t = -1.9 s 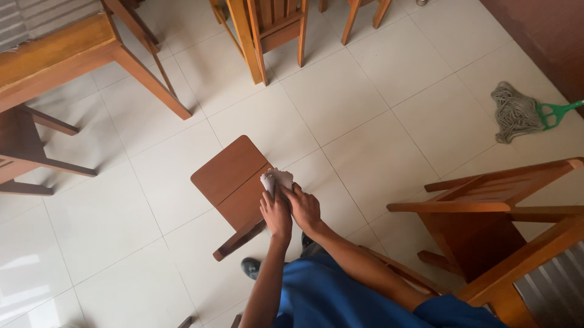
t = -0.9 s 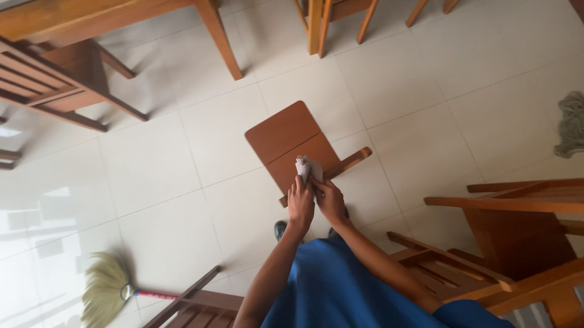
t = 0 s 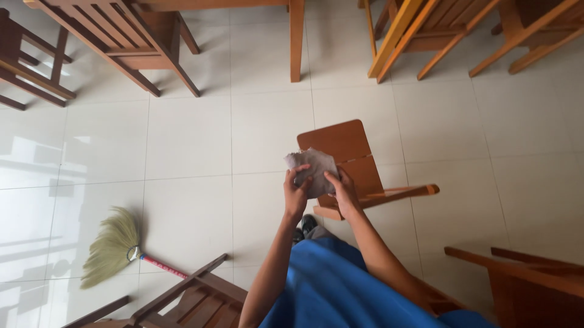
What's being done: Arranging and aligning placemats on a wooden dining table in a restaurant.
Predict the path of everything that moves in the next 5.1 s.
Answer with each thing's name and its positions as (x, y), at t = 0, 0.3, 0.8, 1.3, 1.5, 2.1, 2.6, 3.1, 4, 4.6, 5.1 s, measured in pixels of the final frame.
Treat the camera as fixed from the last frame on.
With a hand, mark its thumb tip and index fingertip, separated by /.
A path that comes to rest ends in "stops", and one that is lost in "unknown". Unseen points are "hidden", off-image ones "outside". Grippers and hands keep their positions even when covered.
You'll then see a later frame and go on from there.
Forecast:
pale pink cloth: (313, 170) (299, 161) (254, 136) (243, 105) (241, 81) (246, 0) outside outside outside outside hidden
left hand: (311, 180)/(310, 168) (293, 169)/(290, 157) (237, 135)/(230, 120) (222, 104)/(221, 106) (218, 70)/(218, 70) outside outside outside outside (270, 60)/(278, 64) (303, 105)/(311, 110)
right hand: (327, 173)/(326, 169) (312, 160)/(312, 155) (263, 131)/(266, 126) (240, 92)/(246, 87) (242, 66)/(248, 64) outside outside outside outside (273, 75)/(281, 76) (292, 116)/(302, 117)

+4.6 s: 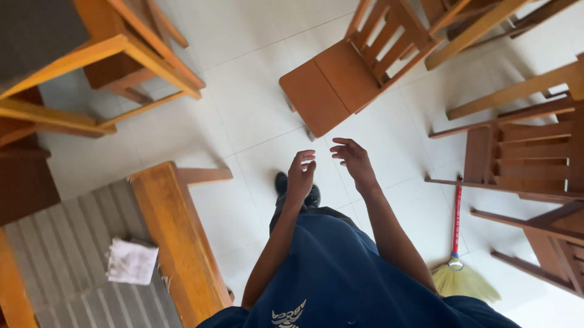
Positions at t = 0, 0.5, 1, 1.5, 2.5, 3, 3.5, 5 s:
left hand: (313, 162)/(313, 153) (358, 108)/(358, 99) (404, 76)/(405, 65) (451, 47)/(447, 40) outside outside (429, 25)/(420, 27) (402, 65)/(398, 82)
right hand: (341, 148)/(334, 142) (382, 111)/(377, 101) (435, 70)/(429, 60) (469, 39)/(463, 29) outside outside outside (375, 29)/(377, 37)

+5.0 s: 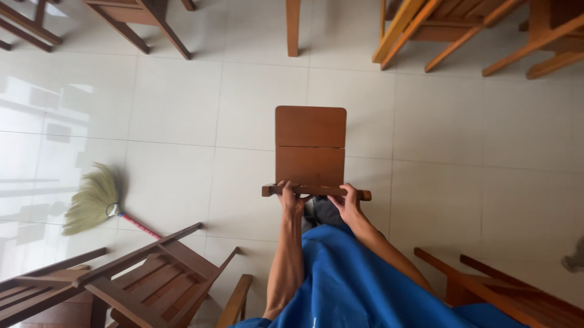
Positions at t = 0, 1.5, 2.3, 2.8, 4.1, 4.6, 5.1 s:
wooden chair with split seat: (310, 152) (251, 54) outside outside outside stops
left hand: (295, 184)/(283, 179) (237, 73)/(235, 73) (215, 15)/(214, 17) outside outside outside outside
right hand: (343, 184)/(336, 187) (284, 66)/(282, 73) (264, 15)/(262, 24) outside outside outside outside

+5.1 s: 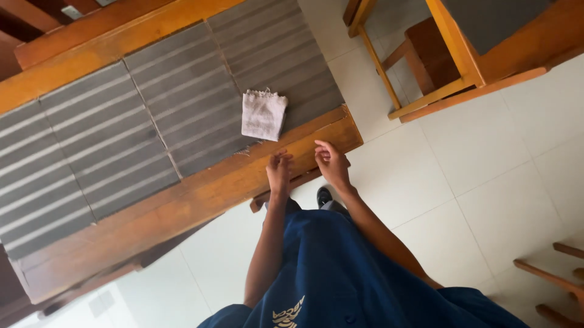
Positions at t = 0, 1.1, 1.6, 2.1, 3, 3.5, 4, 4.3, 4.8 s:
pale pink cloth: (264, 115) (268, 110) (275, 120) stops
gray striped placemat: (493, 20) (493, 20) (493, 20) (493, 20) (493, 20) (493, 20) (493, 20) (493, 20) outside
left hand: (285, 156)/(286, 152) (266, 133)/(258, 115) (324, 135)/(327, 124) (396, 151)/(402, 141) (445, 78)/(451, 66) (475, 53)/(479, 43) (478, 37)/(480, 28) (472, 21)/(473, 12) outside
right hand: (315, 154)/(316, 140) (308, 143)/(312, 135) (363, 145)/(363, 136) (444, 164)/(443, 156) (503, 96)/(500, 90) (521, 56)/(518, 51) (517, 47)/(513, 43) (511, 36)/(509, 32) (493, 47)/(496, 45)

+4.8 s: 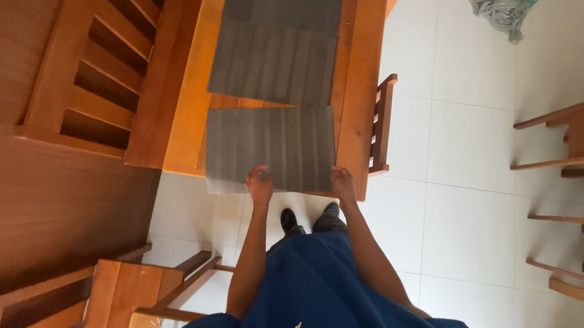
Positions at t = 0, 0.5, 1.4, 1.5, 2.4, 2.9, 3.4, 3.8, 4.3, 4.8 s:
gray striped placemat: (271, 149) (269, 153) (261, 148) (255, 148) (298, 174) stops
left hand: (269, 175)/(264, 168) (263, 170)/(253, 160) (222, 152)/(197, 140) (218, 153)/(206, 137) (357, 226)/(368, 221) (401, 303)/(414, 306) outside (392, 326)/outside (410, 296)/(423, 296) (357, 237)/(365, 230)
right hand: (332, 176)/(332, 168) (331, 170)/(343, 157) (308, 168)/(328, 158) (307, 169)/(324, 161) (393, 272)/(406, 274) outside outside outside outside (383, 270)/(393, 266)

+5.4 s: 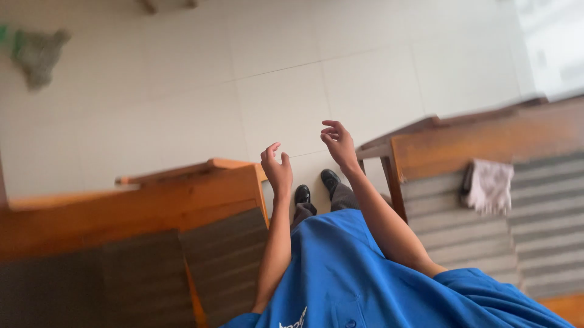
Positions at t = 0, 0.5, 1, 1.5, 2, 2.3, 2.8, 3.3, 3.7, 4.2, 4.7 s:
pale pink cloth: (489, 186) (489, 186) (489, 186) (489, 186) (489, 186) (489, 186) (489, 186) (489, 186) (489, 186) (480, 187) (470, 195)
left hand: (284, 155)/(280, 144) (371, 169)/(377, 159) (426, 208)/(434, 198) (455, 228)/(462, 219) (457, 216)/(464, 206) (452, 204)/(460, 194) (428, 200)/(440, 180) (433, 192)/(443, 174) (451, 204)/(454, 192) (453, 198)/(444, 189) (454, 193)/(452, 196)
right hand: (323, 135)/(323, 123) (413, 189)/(423, 182) (465, 234)/(476, 229) (493, 264)/(503, 260) (493, 260)/(502, 256) (484, 252)/(492, 250) (439, 255)/(451, 258) (440, 259)/(453, 262) (448, 249)/(460, 251) (456, 226)/(468, 226) (481, 207)/(484, 210)

